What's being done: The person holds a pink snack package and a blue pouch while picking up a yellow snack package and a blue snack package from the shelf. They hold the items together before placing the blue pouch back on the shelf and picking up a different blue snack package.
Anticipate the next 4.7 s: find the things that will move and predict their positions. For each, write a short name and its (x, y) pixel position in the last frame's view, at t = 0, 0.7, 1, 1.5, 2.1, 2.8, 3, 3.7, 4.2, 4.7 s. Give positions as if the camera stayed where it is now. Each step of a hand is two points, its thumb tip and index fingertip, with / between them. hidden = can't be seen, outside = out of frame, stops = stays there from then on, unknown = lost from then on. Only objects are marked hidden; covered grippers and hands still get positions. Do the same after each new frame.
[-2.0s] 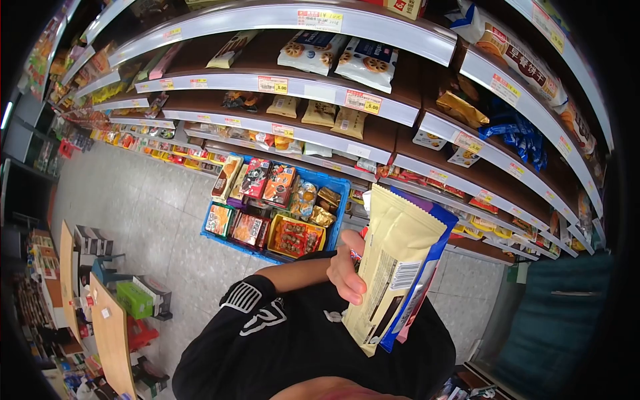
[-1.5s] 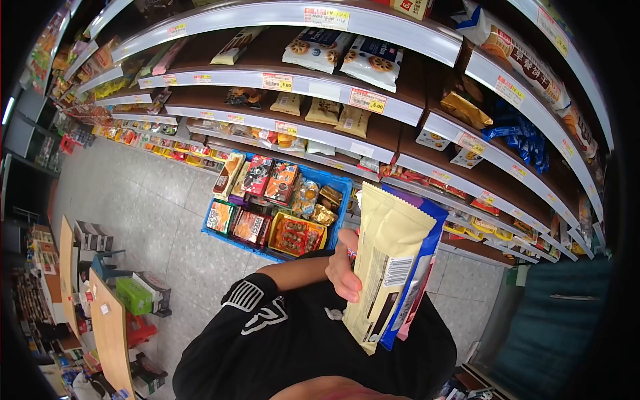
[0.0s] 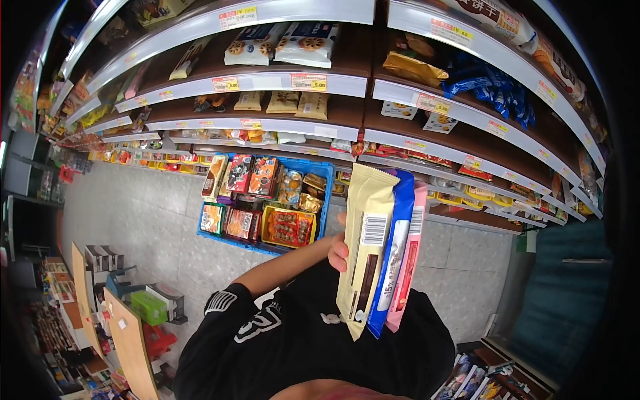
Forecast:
bunch of pink, blue and pale yellow snack packages: (380, 250) (343, 231) (338, 234) (336, 227) (355, 245) (358, 274) (356, 278) (357, 271) (366, 263) (376, 260)
blue spouted drink pouch: hidden (369, 233) (370, 236) (427, 224) (454, 199) (458, 187) (453, 185) (466, 165) (468, 163) (468, 192)
left hand: (332, 267)/(336, 243) (330, 249)/(322, 212) (347, 247)/(335, 220) (321, 220)/(358, 213) (345, 233)/(384, 228) (350, 265)/(382, 260) (348, 269)/(381, 263) (348, 264)/(380, 253) (346, 256)/(386, 238) (361, 251)/(397, 236)
right hand: (353, 259)/(357, 231) (345, 241)/(350, 218) (358, 238)/(357, 228) (419, 223)/(417, 202) (442, 207)/(457, 199) (447, 194)/(460, 186) (444, 192)/(456, 184) (459, 169)/(467, 166) (464, 162)/(467, 161) (473, 185)/(460, 188)

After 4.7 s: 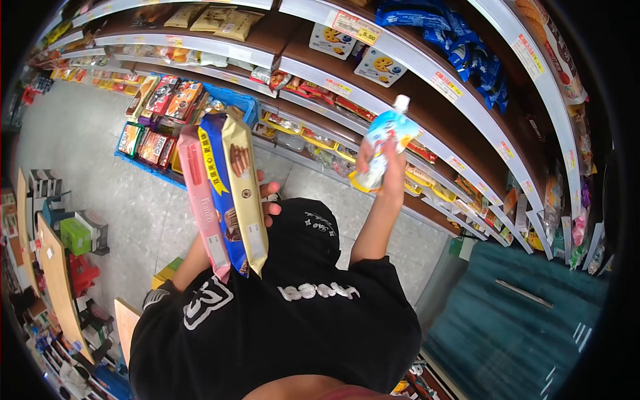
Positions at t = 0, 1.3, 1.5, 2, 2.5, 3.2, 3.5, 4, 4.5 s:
bunch of pink, blue and pale yellow snack packages: (224, 195) (268, 177) (265, 177) (258, 180) (226, 179) (208, 201) (212, 204) (233, 190) (265, 186)
blue spouted drink pouch: (383, 146) (332, 165) (332, 162) (317, 160) (291, 162) (262, 171) (261, 173) (279, 178) (321, 232)
left hand: (208, 178)/(258, 171) (253, 204)/(272, 166) (255, 202)/(274, 167) (257, 205)/(271, 172) (228, 199)/(234, 162) (210, 225)/(215, 181) (217, 225)/(220, 186) (230, 209)/(237, 176) (246, 196)/(272, 182)
right hand: (392, 139)/(373, 139) (308, 172)/(315, 158) (307, 169)/(317, 155) (289, 164)/(301, 152) (272, 174)/(280, 164) (244, 183)/(250, 172) (244, 189)/(248, 178) (263, 187)/(273, 172) (304, 233)/(320, 227)

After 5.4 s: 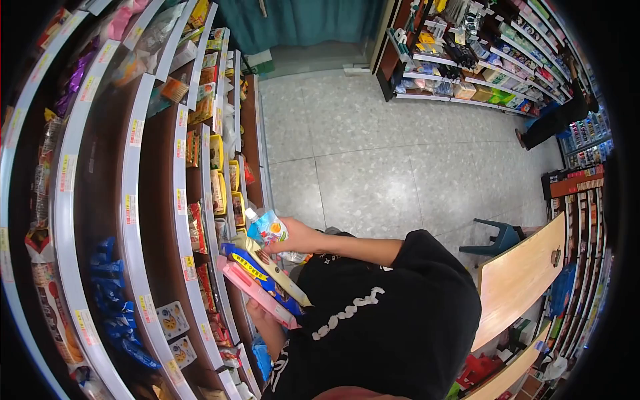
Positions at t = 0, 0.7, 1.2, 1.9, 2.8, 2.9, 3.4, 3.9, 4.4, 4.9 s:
bunch of pink, blue and pale yellow snack packages: (262, 282) (230, 317) (234, 316) (225, 252) (216, 189) (209, 180) (193, 180) (185, 141) (197, 110) (213, 109)
blue spouted drink pouch: (268, 229) (197, 254) (197, 261) (192, 208) (179, 159) (178, 146) (184, 134) (187, 102) (194, 67) (197, 81)
left hand: (261, 304)/(255, 279) (216, 331)/(224, 304) (224, 335)/(222, 311) (205, 261)/(221, 240) (200, 196)/(221, 185) (193, 188)/(215, 176) (176, 186)/(194, 173) (168, 147)/(183, 144) (184, 116)/(194, 109) (199, 117)/(211, 110)
right hand: (267, 252)/(262, 238) (194, 269)/(203, 251) (193, 272)/(206, 256) (193, 217)/(202, 205) (176, 160)/(181, 156) (172, 151)/(181, 149) (178, 135)/(189, 132) (182, 101)/(192, 105) (189, 66)/(199, 69) (195, 81)/(205, 80)

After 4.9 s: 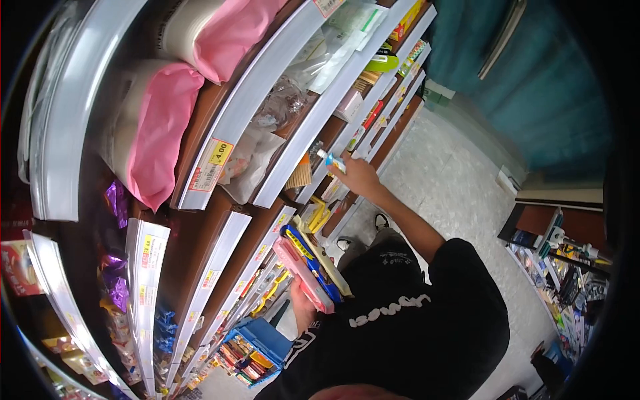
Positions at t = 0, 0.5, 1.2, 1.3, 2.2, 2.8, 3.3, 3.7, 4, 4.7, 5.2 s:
bunch of pink, blue and pale yellow snack packages: (311, 264) (312, 284) (282, 347) (276, 358) (279, 385) (261, 395) (261, 398) outside outside outside outside
blue spouted drink pouch: (335, 164) (329, 177) (265, 260) (258, 270) (224, 322) (209, 343) (205, 348) (204, 349) (204, 351) (198, 355) (194, 362)
left hand: (290, 270)/(312, 255) (299, 293)/(316, 273) (275, 358)/(284, 338) (272, 369)/(278, 349) (278, 393)/(277, 377) outside/(258, 390) outside/(259, 393) outside/(261, 399) outside outside outside
right hand: (331, 167)/(347, 164) (322, 186)/(333, 175) (256, 269)/(271, 249) (250, 279)/(262, 258) (217, 327)/(222, 315) (206, 348)/(209, 339) (197, 351)/(202, 343) (199, 355)/(201, 343) (197, 357)/(200, 345) (193, 360)/(195, 351) (190, 365)/(191, 357)

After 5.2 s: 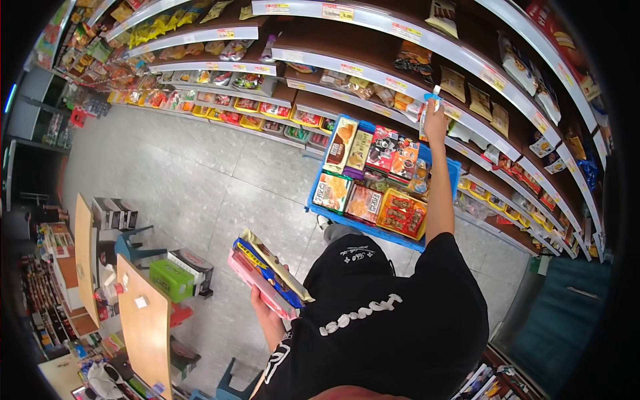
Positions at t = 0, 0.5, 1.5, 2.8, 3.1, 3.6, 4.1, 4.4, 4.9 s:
bunch of pink, blue and pale yellow snack packages: (268, 274) (233, 230) (168, 169) (199, 76) (194, 71) (197, 78) (204, 82) (202, 76) (201, 73)
blue spouted drink pouch: (429, 111) (389, 92) (305, 68) (257, 41) (252, 38) (243, 37) (238, 36) (242, 29) (249, 31)
left hand: (251, 285)/(263, 261) (212, 235)/(232, 220) (153, 168)/(169, 161) (188, 71)/(206, 74) (184, 68)/(201, 69) (188, 72)/(205, 78) (192, 76)/(209, 85) (193, 71)/(208, 78) unknown
right hand: (431, 99)/(438, 107) (387, 79)/(396, 90) (299, 58)/(316, 67) (256, 33)/(267, 39) (249, 31)/(261, 35) (241, 29)/(252, 36) (235, 30)/(249, 34) (239, 21)/(252, 30) (245, 23)/(259, 32)

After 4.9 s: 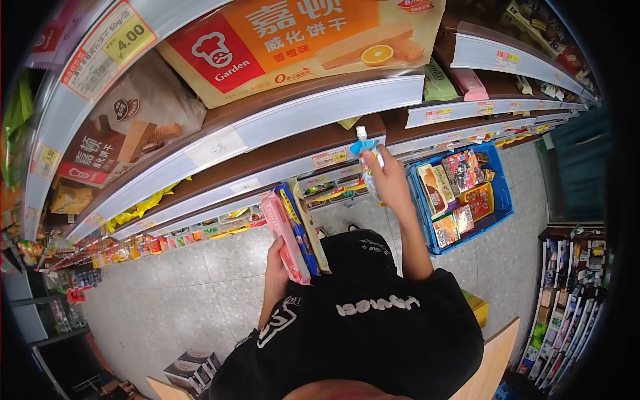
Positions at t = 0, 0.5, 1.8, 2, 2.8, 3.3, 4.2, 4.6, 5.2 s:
bunch of pink, blue and pale yellow snack packages: (294, 232) (296, 231) (298, 227) (298, 226) (297, 225) (298, 223) (295, 224) (303, 227) (318, 241)
blue spouted drink pouch: (368, 160) (368, 156) (376, 149) (379, 150) (397, 165) (395, 168) (374, 147) stops
right hand: (365, 153)/(373, 152) (366, 150)/(374, 154) (373, 143)/(380, 147) (375, 142)/(381, 145) (398, 139)/(387, 159) (401, 145)/(389, 168) (372, 141)/(377, 142) stops

